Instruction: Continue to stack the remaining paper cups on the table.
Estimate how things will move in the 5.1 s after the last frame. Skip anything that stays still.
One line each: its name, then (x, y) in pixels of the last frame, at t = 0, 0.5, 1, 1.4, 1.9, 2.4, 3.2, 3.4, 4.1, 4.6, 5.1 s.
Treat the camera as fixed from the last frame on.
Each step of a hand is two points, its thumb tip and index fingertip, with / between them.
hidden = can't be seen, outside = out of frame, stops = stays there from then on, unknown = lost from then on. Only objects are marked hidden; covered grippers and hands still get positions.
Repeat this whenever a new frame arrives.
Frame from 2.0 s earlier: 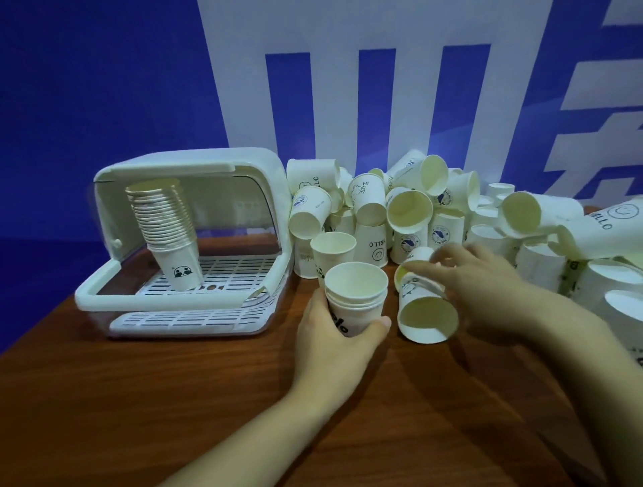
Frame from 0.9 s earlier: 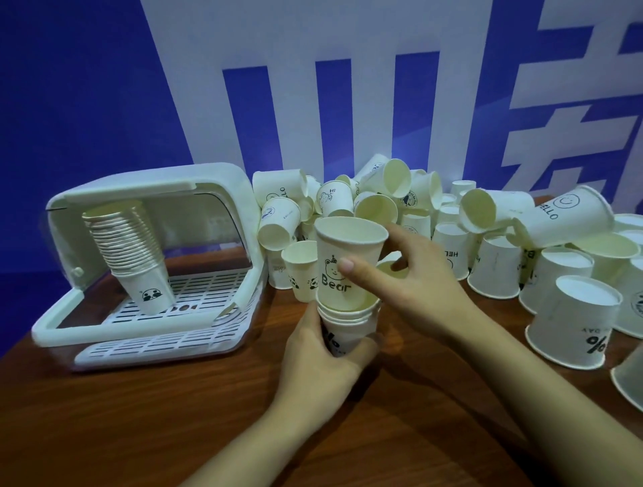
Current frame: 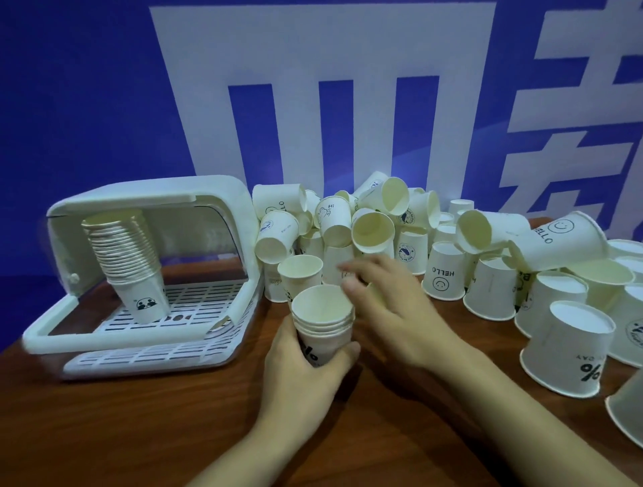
stack of nested paper cups: (323, 326) (327, 326) (326, 324) (326, 326) (341, 336) (330, 324) (324, 321) (325, 321) (324, 323) (328, 321) (329, 327)
paper cup with percent sign: (379, 290) (379, 290) (370, 304) (372, 301) (342, 286) (324, 306) (312, 304) (318, 303) (328, 301) (328, 300) hidden
paper cup with panda print: (300, 274) (300, 274) (300, 274) (300, 274) (300, 274) (300, 274) (300, 274) (314, 270) (346, 280) (351, 241) (329, 293)
right hand: (346, 280)/(335, 270) (398, 297)/(397, 287) (395, 308)/(371, 270) (374, 323)/(364, 275) (333, 303)/(338, 268) (346, 285)/(331, 272) (311, 320)/(315, 261) (321, 314)/(323, 276) (354, 296)/(376, 277) (368, 229)/(387, 220) (322, 288)/(335, 234)

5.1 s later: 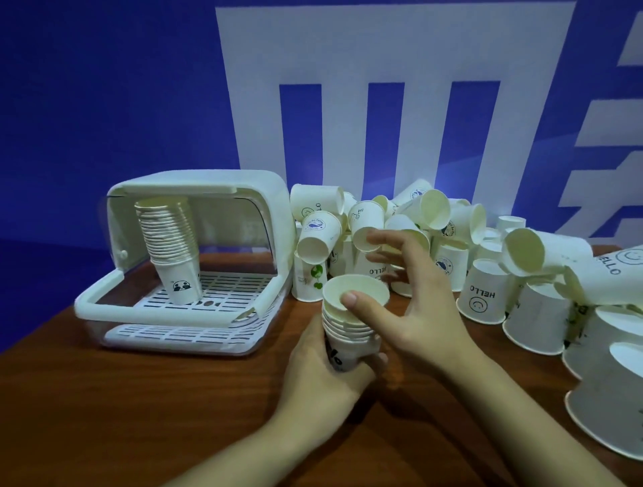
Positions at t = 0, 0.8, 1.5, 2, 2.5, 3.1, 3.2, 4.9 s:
stack of nested paper cups: (352, 333) (354, 335) (397, 359) (400, 362) (398, 362) (397, 361) (396, 366) (332, 315)
paper cup with panda print: (355, 298) (362, 308) (399, 327) (402, 331) (402, 332) hidden hidden hidden
paper cup with percent sign: (611, 399) (611, 399) (576, 386) (556, 378) (532, 365) (417, 302) (409, 318) (331, 289)
paper cup with HELLO smiley: (316, 200) (316, 200) (316, 200) (316, 200) (316, 200) (316, 200) (316, 200) (337, 191)
left hand: (383, 360)/(359, 316) (386, 371)/(365, 317) (434, 408)/(407, 359) (431, 410)/(408, 362) (433, 412)/(409, 353) (413, 418)/(408, 360) (417, 412)/(407, 356) (364, 346)/(329, 310)
right hand: (348, 292)/(367, 238) (356, 302)/(360, 293) (549, 383)/(599, 324) (522, 389)/(582, 355) (508, 388)/(540, 361) (382, 344)/(425, 288) (397, 345)/(439, 283) (324, 216)/(342, 176)

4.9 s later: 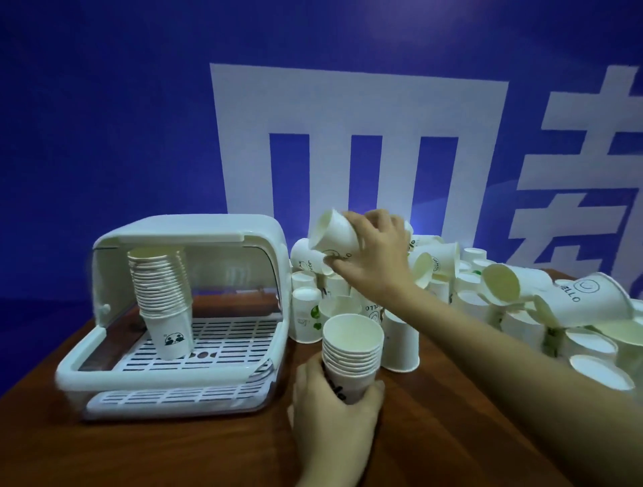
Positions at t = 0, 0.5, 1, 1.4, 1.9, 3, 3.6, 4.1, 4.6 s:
stack of nested paper cups: (352, 358) (368, 369) (421, 372) (475, 389) (476, 391) (484, 407) (495, 404) stops
paper cup with HELLO smiley: (339, 235) (393, 299) (420, 343) (472, 353) (475, 355) hidden hidden hidden hidden
paper cup with HELLO smiley: (601, 376) (601, 376) (601, 376) (601, 376) (591, 418) (494, 334) (503, 366) (496, 363) (492, 365)
left hand: (390, 388)/(345, 353) (409, 390)/(369, 342) (454, 423)/(424, 372) (512, 441)/(482, 400) (515, 444)/(481, 401) (509, 461)/(495, 407) (527, 459)/(501, 402) (536, 463)/(504, 408) (537, 465)/(506, 408)
right hand: (328, 259)/(343, 221) (376, 317)/(384, 294) (519, 349)/(527, 317) (552, 413)/(604, 356) (586, 405)/(624, 389) (520, 378)/(512, 334) (536, 374)/(501, 353) (573, 305)/(622, 291) (591, 291)/(622, 291)

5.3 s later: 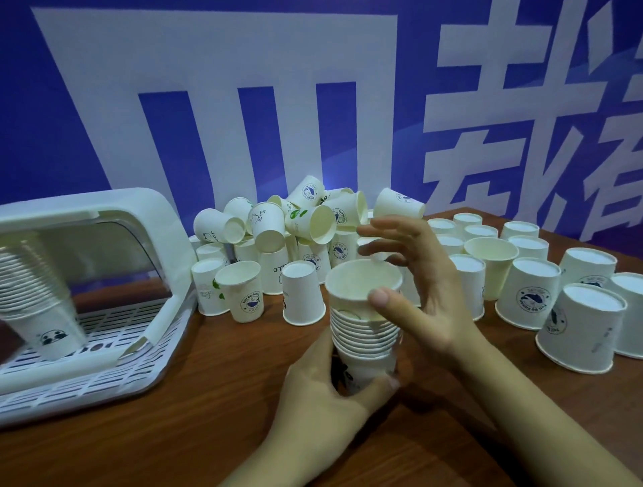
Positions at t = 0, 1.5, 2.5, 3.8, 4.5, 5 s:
stack of nested paper cups: (365, 341) (363, 329) (364, 330) (343, 320) stops
paper cup with HELLO smiley: hidden (402, 270) (396, 236) (342, 283) stops
paper cup with blue whale logo: (467, 285) (467, 285) (467, 285) hidden (406, 298) (401, 263)
left hand: (395, 384)/(373, 334) (398, 385)/(373, 334) (395, 373)/(360, 332) (376, 360)/(345, 332) (379, 365)/(350, 327) (378, 363)/(350, 329)
right hand: (375, 278)/(378, 223) (388, 276)/(414, 250) (386, 287)/(378, 233) (411, 240)/(411, 236) (396, 268)/(422, 279) (386, 279)/(420, 257)

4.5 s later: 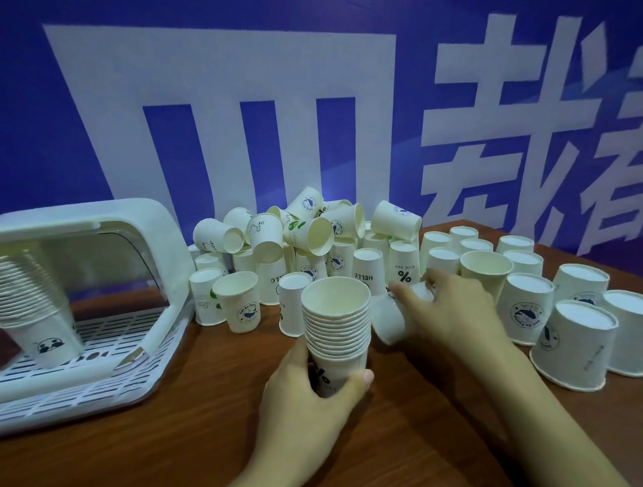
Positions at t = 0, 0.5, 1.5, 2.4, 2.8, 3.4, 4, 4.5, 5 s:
stack of nested paper cups: (337, 333) (338, 333) (342, 339) (320, 328) (246, 333) (257, 327) (284, 334) (300, 341) (298, 337)
paper cup with blue whale logo: (401, 312) (396, 277) (337, 277) (316, 291) (235, 292) (247, 281) (276, 291) hidden hidden
paper cup with percent sign: (293, 303) (293, 303) (293, 303) (293, 303) (293, 303) (311, 309) (334, 232) (292, 280) (287, 289)
left hand: (372, 380)/(345, 340) (371, 378)/(344, 342) (374, 374)/(345, 331) (352, 371)/(318, 338) (284, 357)/(255, 341) (285, 354)/(256, 326) (309, 370)/(281, 335) (324, 375)/(298, 326) (324, 374)/(295, 324)
right hand: (391, 282)/(418, 292) (381, 293)/(415, 271) (336, 302)/(349, 252) (344, 279)/(318, 262) (313, 302)/(300, 271) (298, 316)/(318, 271) (319, 259)/(328, 237) (299, 296)/(308, 242) (315, 283)/(299, 262)

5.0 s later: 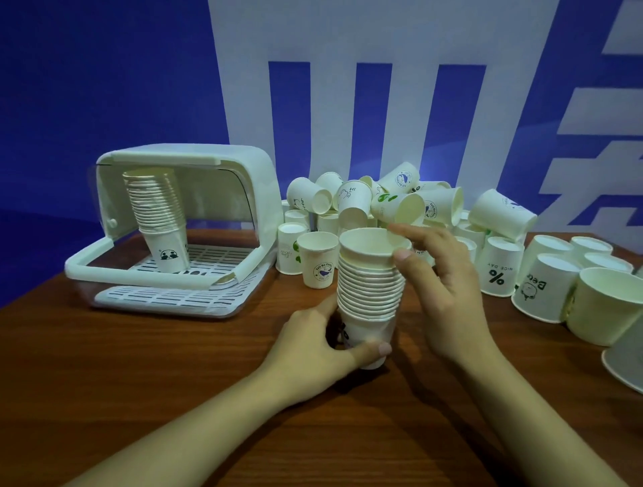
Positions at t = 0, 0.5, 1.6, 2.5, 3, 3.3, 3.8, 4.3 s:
stack of nested paper cups: (369, 303) (371, 301) (375, 299) (374, 304) (374, 294) (374, 296) (353, 293) (396, 265)
paper cup with HELLO smiley: (457, 264) (457, 264) (439, 205) (375, 226) (379, 246) (376, 251) (345, 237) (400, 213)
left hand: (387, 345)/(368, 291) (384, 347)/(370, 303) (395, 347)/(370, 296) (394, 344)/(372, 294) (393, 344)/(372, 295) (393, 344)/(370, 299) (377, 326)/(358, 300) (328, 287)/(324, 265)
right hand: (403, 251)/(389, 229) (440, 270)/(458, 232) (431, 213)/(445, 195) (382, 238)/(408, 199) (415, 234)/(382, 225) (414, 241)/(379, 227) (353, 293)/(347, 265) (372, 273)/(409, 240)

